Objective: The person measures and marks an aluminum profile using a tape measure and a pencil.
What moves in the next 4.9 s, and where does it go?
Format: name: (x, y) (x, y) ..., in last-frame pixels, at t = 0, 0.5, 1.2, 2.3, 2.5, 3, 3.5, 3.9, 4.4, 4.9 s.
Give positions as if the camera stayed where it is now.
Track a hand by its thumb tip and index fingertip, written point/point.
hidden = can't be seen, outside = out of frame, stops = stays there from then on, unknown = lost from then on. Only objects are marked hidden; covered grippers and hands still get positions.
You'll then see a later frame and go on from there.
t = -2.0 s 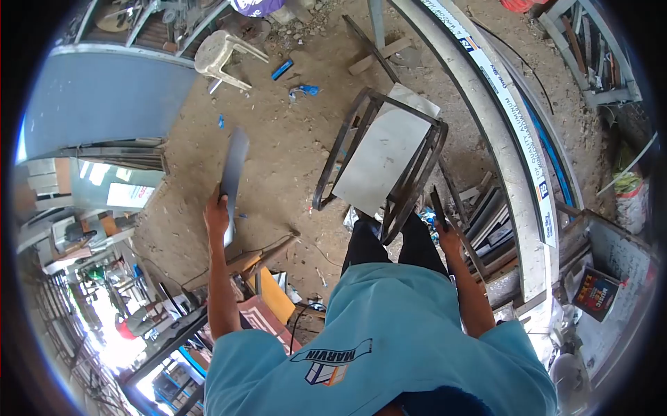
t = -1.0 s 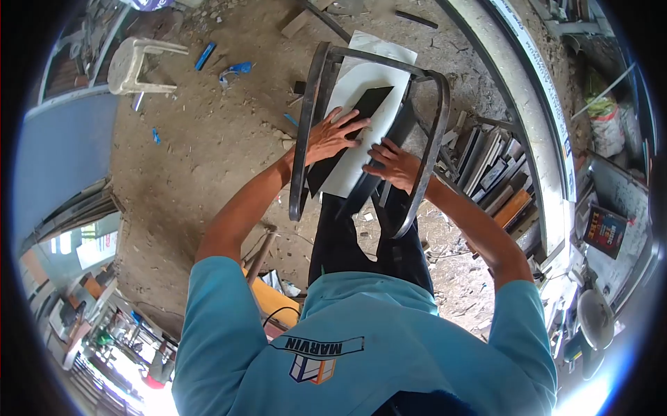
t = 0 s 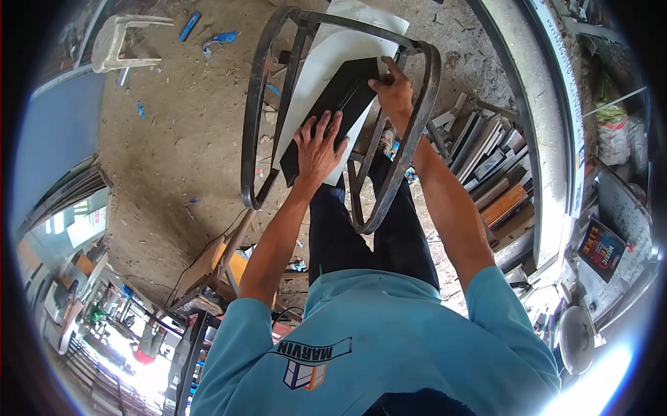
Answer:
short black mitered aluminum profile: (321, 110) (320, 109) (318, 118) (311, 120) (312, 112) (301, 137) (303, 135) (307, 132) (321, 112) (323, 108)
short black mitered aluminum profile: (342, 121) (338, 122) (334, 130) (325, 136) (327, 129) (314, 154) (316, 149) (325, 142) (335, 126) (336, 125)
left hand: (348, 143)/(340, 113) (346, 136)/(338, 110) (345, 132)/(335, 112) (345, 134)/(327, 123) (319, 159)/(301, 157) (290, 184)/(285, 185) (296, 181)/(286, 182) (297, 181)/(292, 184) (295, 179)/(285, 188) (294, 180)/(286, 189)
right hand: (372, 84)/(384, 58) (370, 79)/(378, 55) (367, 77)/(372, 53) (344, 104)/(330, 107) (345, 104)/(325, 110) (340, 110)/(323, 114) (345, 107)/(325, 113) (352, 113)/(327, 113) (349, 117)/(328, 111) (346, 119)/(331, 110)

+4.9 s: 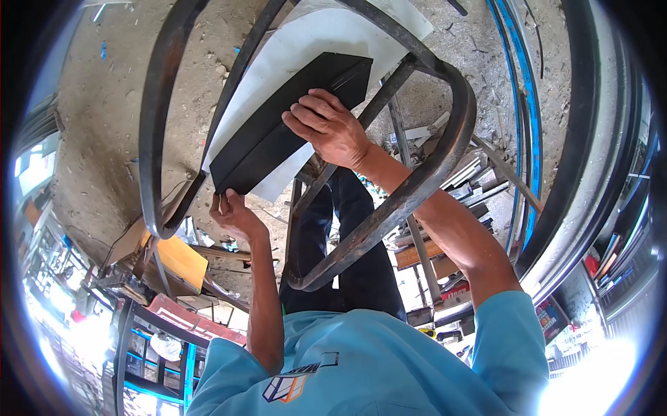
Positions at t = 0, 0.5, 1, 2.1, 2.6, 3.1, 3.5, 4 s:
short black mitered aluminum profile: (279, 108) (269, 116) (274, 114) (293, 117) (280, 90) (254, 257) outside (179, 337)
short black mitered aluminum profile: (292, 132) (288, 138) (294, 134) (304, 127) (291, 99) (270, 260) outside (177, 338)
left hand: (227, 189)/(217, 194) (249, 192)/(215, 187) (275, 171)/(280, 159) (252, 161)/(255, 135) (266, 131)/(260, 89) (263, 291)/(255, 216) (263, 408)/(293, 414) (246, 305)/(262, 295)
right hand: (305, 132)/(288, 117) (375, 158)/(385, 132) (334, 304)/(341, 296) (281, 336)/(287, 332) (329, 311)/(333, 307) (300, 376)/(314, 352) outside (184, 331)/(184, 343)

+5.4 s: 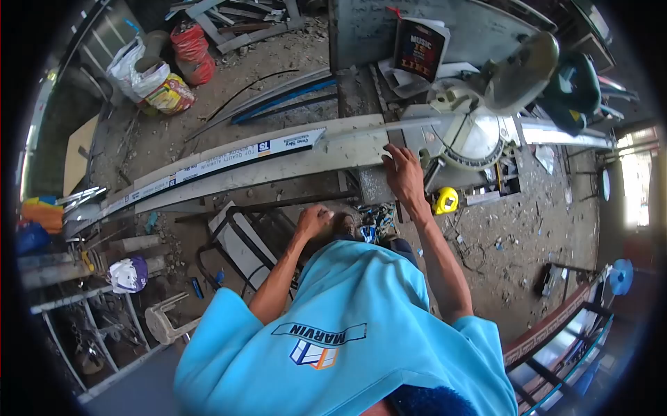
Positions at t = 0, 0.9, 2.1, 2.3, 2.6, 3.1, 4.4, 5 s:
right hand: (388, 159)/(388, 147) (370, 150)/(369, 129) (375, 142)/(386, 122) stops

